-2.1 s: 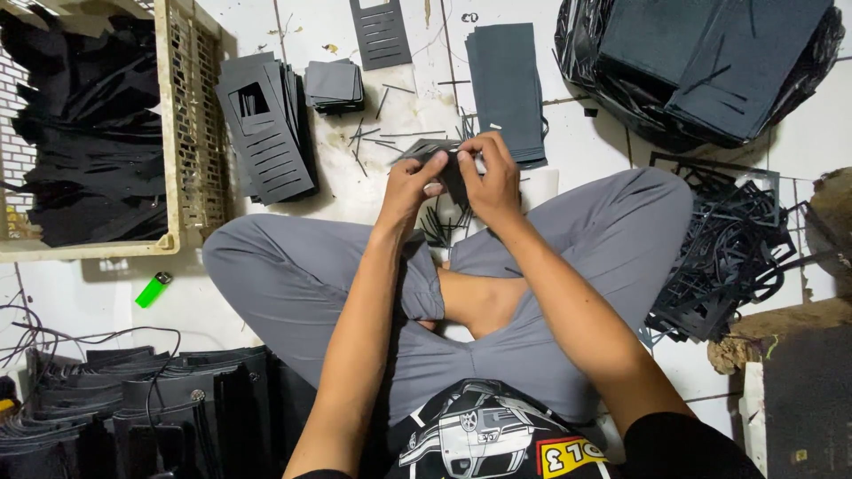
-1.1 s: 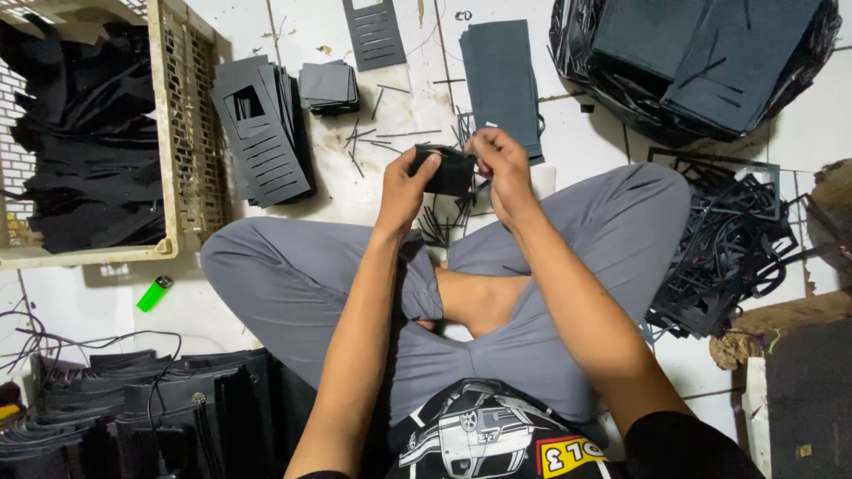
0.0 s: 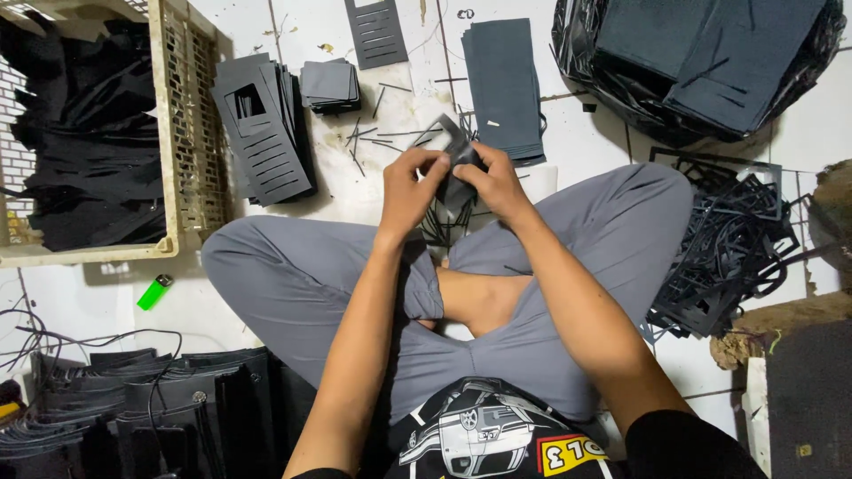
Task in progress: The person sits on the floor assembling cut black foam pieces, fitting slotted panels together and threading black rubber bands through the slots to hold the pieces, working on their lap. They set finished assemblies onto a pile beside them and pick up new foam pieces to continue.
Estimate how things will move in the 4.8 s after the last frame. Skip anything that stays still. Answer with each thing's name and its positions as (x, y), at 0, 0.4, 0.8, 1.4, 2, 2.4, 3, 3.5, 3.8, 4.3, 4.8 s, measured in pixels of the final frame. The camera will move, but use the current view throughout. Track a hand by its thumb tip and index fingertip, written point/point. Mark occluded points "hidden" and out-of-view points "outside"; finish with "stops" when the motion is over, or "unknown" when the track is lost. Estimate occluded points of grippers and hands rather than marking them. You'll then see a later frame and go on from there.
left hand: (449, 160)/(447, 159) (441, 159)/(444, 164) (437, 156)/(443, 168) (439, 149)/(441, 150) (448, 161)/(451, 170) (383, 133)/(392, 138) (450, 156)/(448, 152) (446, 159)/(445, 162) (441, 150)/(448, 158) (442, 154)/(447, 161) (435, 150)/(443, 154)
right hand: (456, 169)/(454, 167) (452, 163)/(452, 161) (447, 172)/(449, 169) (455, 159)/(456, 164) (469, 148)/(467, 150) (481, 146)/(478, 150) (451, 165)/(455, 152) (452, 159)/(452, 162) (444, 164)/(446, 164) (447, 172)/(454, 175) (446, 169)/(453, 173)

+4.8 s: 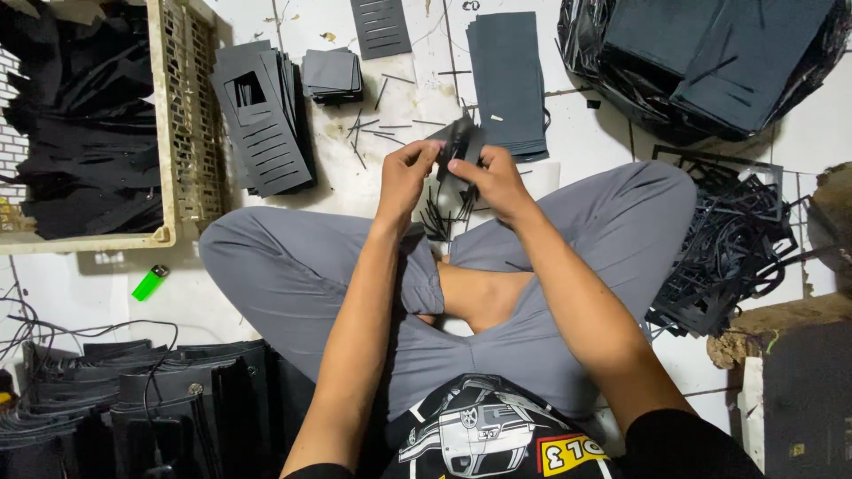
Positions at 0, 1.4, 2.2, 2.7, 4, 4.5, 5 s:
black slotted foam panel with window cutout: (458, 149) (464, 141) (467, 130) (466, 128) (456, 145) stops
left hand: (438, 146)/(445, 150) (443, 152)/(448, 146) (458, 151)/(443, 146) (435, 154)/(440, 153) (454, 152)/(452, 140) (446, 150)/(447, 138) (440, 145)/(441, 137)
right hand: (448, 165)/(456, 169) (458, 152)/(459, 156) (461, 141)/(466, 157) (476, 133)/(474, 147) (461, 155)/(460, 152) stops

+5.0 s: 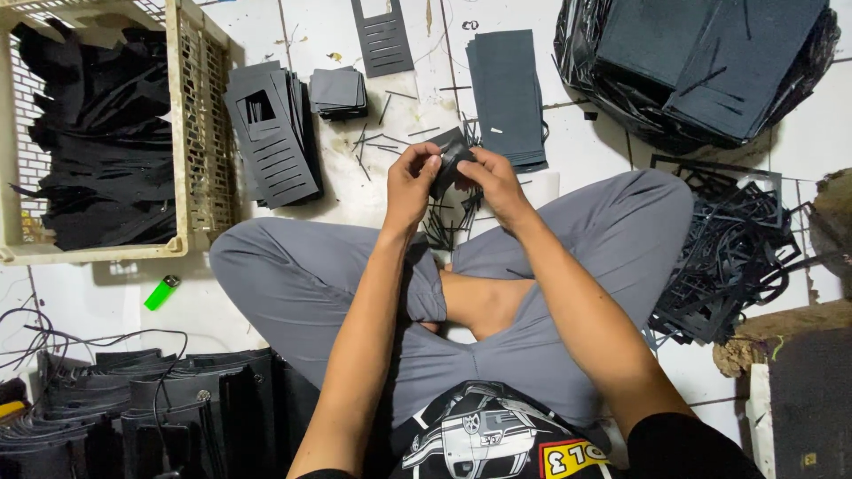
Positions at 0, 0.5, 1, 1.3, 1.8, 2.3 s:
black slotted foam panel with window cutout: (449, 158) (448, 159) (448, 166) (446, 164) (436, 151) (466, 148)
left hand: (438, 160)/(440, 152) (441, 160)/(444, 153) (441, 160)/(446, 153) (443, 162)/(450, 157) (429, 156)/(434, 148) (422, 163)/(413, 151)
right hand: (459, 163)/(453, 166) (457, 166)/(456, 152) (452, 164)/(452, 161) (467, 156)/(466, 157) (495, 142)/(476, 170) (485, 148)/(475, 139)

